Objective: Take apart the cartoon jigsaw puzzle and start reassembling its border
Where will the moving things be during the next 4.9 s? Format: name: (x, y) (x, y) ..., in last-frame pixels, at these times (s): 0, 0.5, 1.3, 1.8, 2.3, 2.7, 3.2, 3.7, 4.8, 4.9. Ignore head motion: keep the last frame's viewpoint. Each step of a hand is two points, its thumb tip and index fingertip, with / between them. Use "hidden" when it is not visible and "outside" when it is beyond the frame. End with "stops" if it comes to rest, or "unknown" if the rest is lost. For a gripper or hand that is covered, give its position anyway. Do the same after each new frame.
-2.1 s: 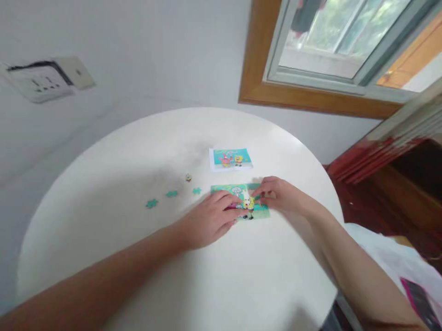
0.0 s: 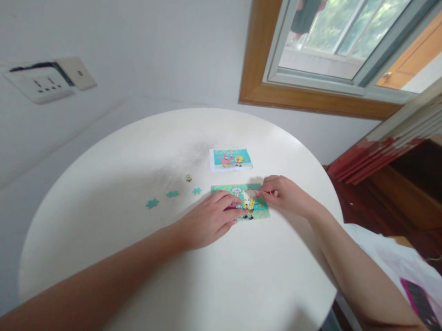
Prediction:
yellow cartoon face puzzle piece: (189, 177) (189, 177) (189, 177) (189, 177) (189, 177) (188, 178) (226, 192) (247, 196) (248, 200) (247, 200)
left hand: (235, 221)/(250, 214) (236, 221)/(249, 215) (174, 166)/(177, 170) (175, 169)/(177, 172) (178, 172)/(182, 175) (184, 177)/(185, 180) (221, 189)/(225, 191) (230, 214)/(244, 210) stops
right hand: (258, 195)/(266, 205) (262, 184)/(261, 192) (249, 184)/(245, 186) (192, 180)/(189, 172) (192, 181)/(188, 176) (193, 181)/(187, 176) (225, 185)/(234, 191) (246, 192)/(252, 198) (247, 192)/(252, 194) (250, 189)/(252, 192)

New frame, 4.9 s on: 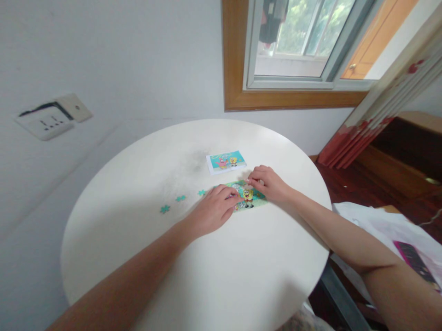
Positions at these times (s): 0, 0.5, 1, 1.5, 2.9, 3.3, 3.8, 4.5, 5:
left hand: (235, 207)/(247, 200) (234, 206)/(247, 200) (234, 207)/(247, 200) (235, 207)/(246, 201) (234, 207)/(247, 201) (234, 207)/(245, 202) (199, 178)/(205, 176) (182, 177)/(189, 174) (179, 176)/(186, 173)
right hand: (247, 182)/(249, 186) (250, 194)/(246, 189) (251, 192)/(246, 189) (250, 190)/(250, 193) (250, 193)/(251, 197) (251, 191)/(252, 195) (247, 181)/(242, 184) (202, 197)/(198, 192) (187, 198)/(183, 199)

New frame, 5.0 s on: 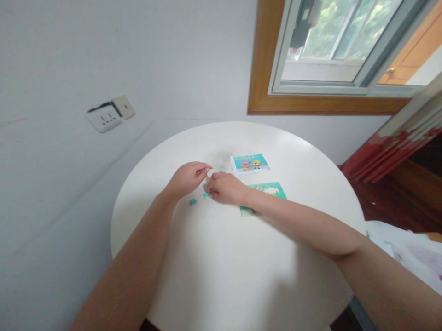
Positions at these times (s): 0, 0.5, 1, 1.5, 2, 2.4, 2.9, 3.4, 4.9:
teal puzzle piece: (206, 194) (208, 193) (212, 191) (266, 177) (273, 184) (270, 187) stops
left hand: (207, 171)/(212, 169) (206, 187)/(206, 192) (210, 187)/(210, 190) (246, 193)/(253, 191) (259, 210)/(270, 198) stops
right hand: (213, 193)/(208, 193) (214, 193)/(211, 193) (219, 190)/(215, 189) (268, 180)/(264, 177) (273, 184)/(273, 187) (271, 187)/(271, 190) (272, 187)/(272, 189) (275, 188)/(269, 183) (281, 187)/(272, 187)

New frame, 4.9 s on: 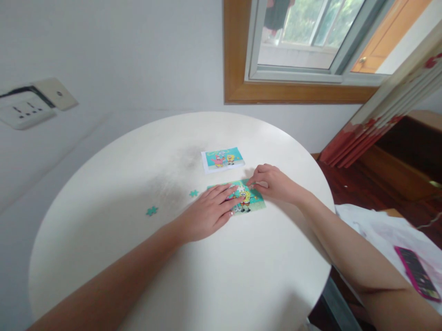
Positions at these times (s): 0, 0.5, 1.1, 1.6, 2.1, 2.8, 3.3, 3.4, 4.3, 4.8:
teal puzzle piece: (194, 193) (194, 193) (194, 193) (194, 193) (194, 193) (195, 194) (200, 184) (207, 183) (240, 184) (239, 184)
right hand: (256, 185)/(248, 185) (256, 189)/(247, 190) (256, 185)/(247, 187) (256, 182)/(247, 183) (207, 193)/(202, 188) (203, 194)/(197, 190) (208, 184)/(200, 182) (212, 182)/(209, 180) (245, 185)/(245, 186) (242, 187)/(245, 188)

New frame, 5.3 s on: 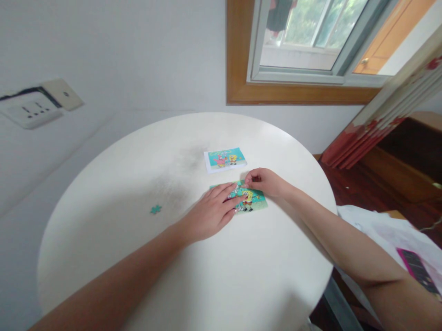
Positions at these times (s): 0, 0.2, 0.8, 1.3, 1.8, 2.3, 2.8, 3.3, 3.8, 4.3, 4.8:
right hand: (244, 188)/(247, 188) (244, 188)/(245, 186) (248, 186)/(242, 184) (245, 186)/(245, 186) (244, 185)/(245, 187) (248, 184)/(245, 187) (247, 185)/(243, 186) (246, 184)/(246, 187) (246, 182)/(246, 186) (221, 188)/(213, 189) (159, 214)/(156, 205)

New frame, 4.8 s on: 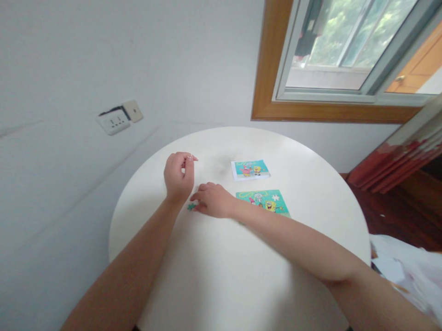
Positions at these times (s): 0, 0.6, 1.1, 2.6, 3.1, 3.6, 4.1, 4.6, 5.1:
teal puzzle piece: (191, 207) (193, 206) (276, 189) (275, 193) stops
left hand: (189, 158)/(195, 162) (193, 160)/(199, 162) (258, 206)/(264, 199) (276, 220)/(278, 200) stops
right hand: (193, 210)/(191, 202) (197, 206)/(194, 204) (278, 187)/(272, 187) (276, 193)/(272, 194) (280, 185)/(279, 194) (279, 188)/(285, 199) (276, 189)/(280, 199) (278, 186)/(279, 196) (279, 186)/(278, 193)

